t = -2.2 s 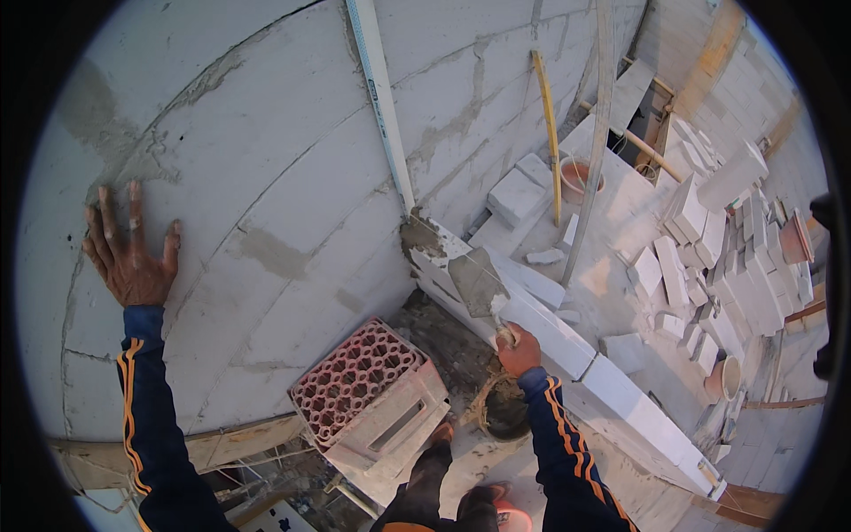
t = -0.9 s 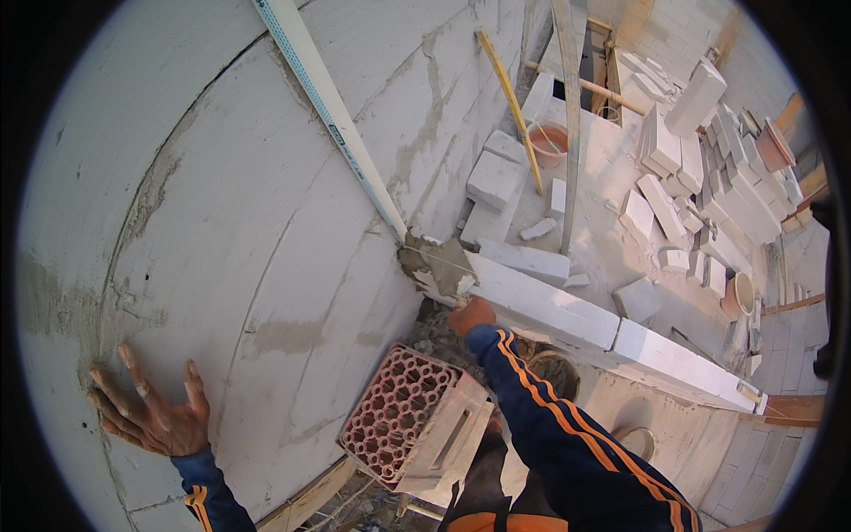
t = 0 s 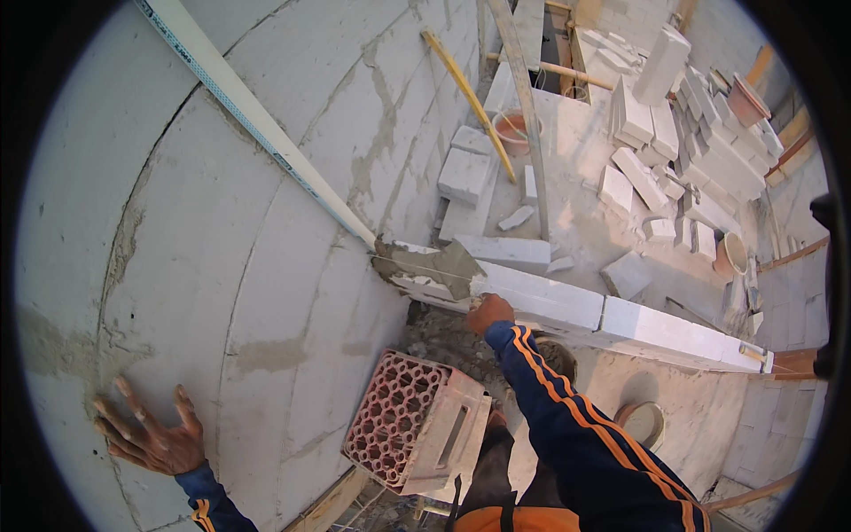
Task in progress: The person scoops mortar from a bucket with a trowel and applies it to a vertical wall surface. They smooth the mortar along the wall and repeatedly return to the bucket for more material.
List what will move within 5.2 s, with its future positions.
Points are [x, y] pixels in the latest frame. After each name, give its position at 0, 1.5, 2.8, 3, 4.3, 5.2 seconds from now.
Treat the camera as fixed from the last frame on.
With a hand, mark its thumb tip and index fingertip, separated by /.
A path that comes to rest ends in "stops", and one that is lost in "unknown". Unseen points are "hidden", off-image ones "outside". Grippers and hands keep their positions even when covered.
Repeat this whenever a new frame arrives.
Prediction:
metal mortar trowel: [460, 271] [479, 335] [502, 313] [543, 344] [642, 446] [536, 306]
right hand: [474, 310]/[482, 306] [475, 381]/[487, 363] [497, 352]/[500, 354] [539, 380]/[545, 379] [633, 466]/[627, 467] [567, 340]/[568, 320]

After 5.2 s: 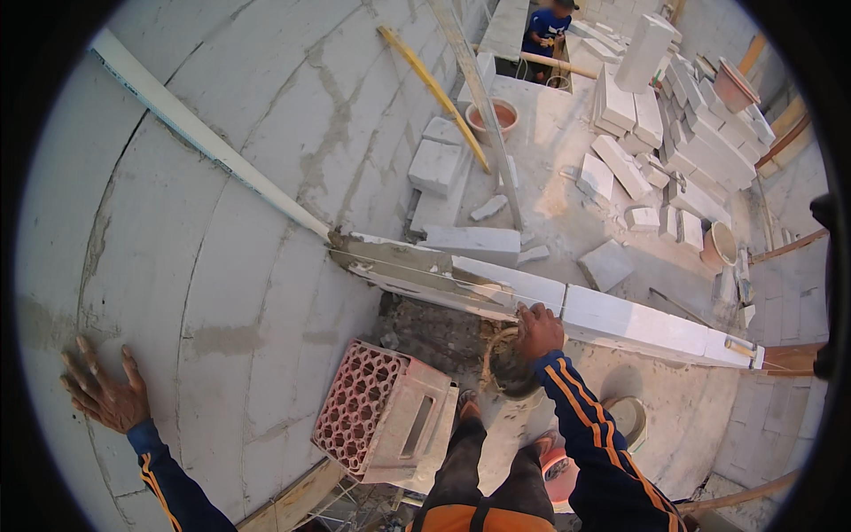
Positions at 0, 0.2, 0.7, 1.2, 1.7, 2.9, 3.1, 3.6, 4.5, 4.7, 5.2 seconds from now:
metal mortar trowel: [489, 295] [510, 298] [435, 291] [525, 307] [461, 298] [543, 292] [549, 292] [543, 273] [501, 288] [454, 283] [524, 337]
right hand: [523, 330]/[523, 309] [533, 349]/[537, 328] [429, 334]/[438, 329] [514, 349]/[523, 344] [458, 341]/[458, 346] [519, 315]/[516, 331] [532, 316]/[530, 332] [522, 318]/[536, 317] [484, 326]/[483, 324] [442, 319]/[439, 324] [505, 371]/[501, 372]

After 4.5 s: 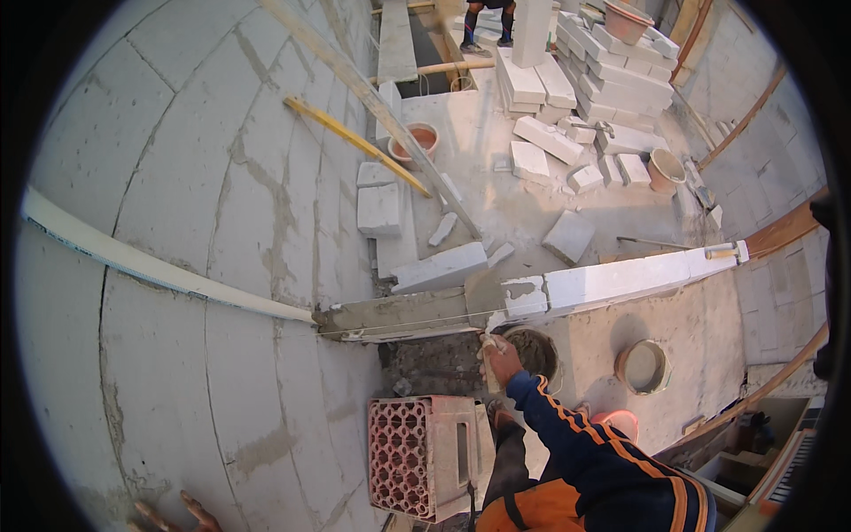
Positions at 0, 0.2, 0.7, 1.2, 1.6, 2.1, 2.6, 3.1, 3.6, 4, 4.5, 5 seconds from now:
metal mortar trowel: [485, 303] [442, 316] [523, 336] [561, 369] [651, 388] [628, 369] [656, 379] [584, 296] [554, 309] [482, 324] [543, 330] [523, 289]
left hand: [185, 493]/[138, 502] [185, 493]/[136, 501] [186, 495]/[136, 497] [287, 474]/[247, 475] [432, 497]/[418, 490] [437, 505]/[417, 498] [468, 480]/[451, 472] [460, 490]/[443, 484] [449, 507]/[435, 504] [437, 500]/[422, 496] [439, 498]/[425, 494] [434, 485]/[422, 479]
right hand: [484, 343]/[482, 341] [445, 352]/[444, 357] [519, 373]/[516, 375] [565, 393]/[566, 393] [640, 409]/[640, 414] [624, 387]/[623, 389] [653, 411]/[651, 408] [607, 348]/[608, 326] [560, 352]/[562, 342] [500, 363]/[503, 357] [549, 382]/[554, 362] [551, 331]/[549, 310]

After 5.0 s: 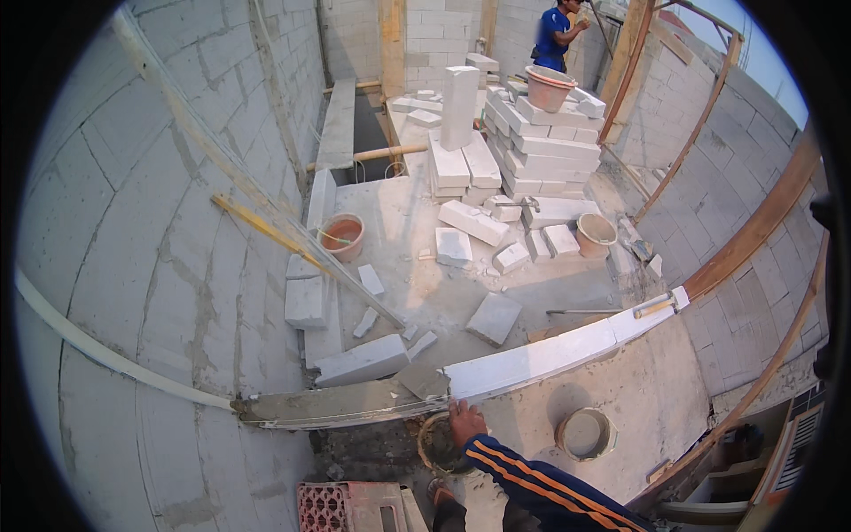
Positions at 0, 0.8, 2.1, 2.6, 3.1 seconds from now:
metal mortar trowel: [428, 382] [457, 396] [444, 397] [556, 415] [604, 441]
left hand: outside outside/[357, 530] outside outside outside
right hand: [459, 420]/[456, 399] [454, 431]/[451, 438] [450, 430]/[455, 430] [551, 447]/[550, 448] [599, 459]/[601, 462]

